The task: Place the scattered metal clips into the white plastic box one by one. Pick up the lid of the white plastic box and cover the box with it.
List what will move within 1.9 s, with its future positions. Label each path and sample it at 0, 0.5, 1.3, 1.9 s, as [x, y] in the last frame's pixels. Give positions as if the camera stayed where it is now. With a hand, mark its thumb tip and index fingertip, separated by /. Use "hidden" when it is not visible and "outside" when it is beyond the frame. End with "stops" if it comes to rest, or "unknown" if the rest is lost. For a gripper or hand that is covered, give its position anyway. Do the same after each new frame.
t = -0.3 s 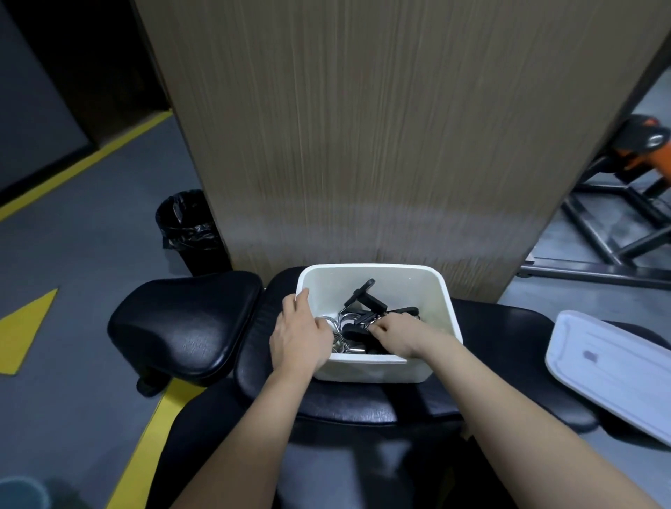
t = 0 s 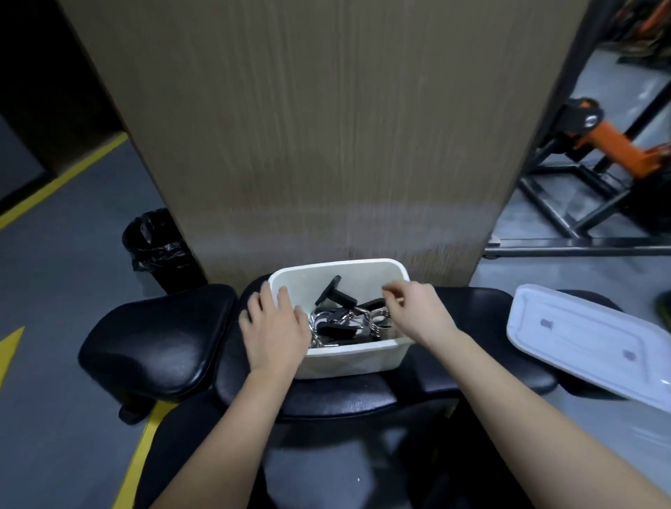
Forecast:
white plastic box lid: [589, 342] [605, 340] [541, 231] [336, 298]
left hand: [297, 316]/[282, 297] [443, 337]/[426, 315] [409, 298]/[398, 260] [275, 297]/[253, 287]
right hand: [388, 291]/[382, 292] [516, 367]/[522, 355] [560, 251]/[569, 264] [387, 309]/[405, 298]

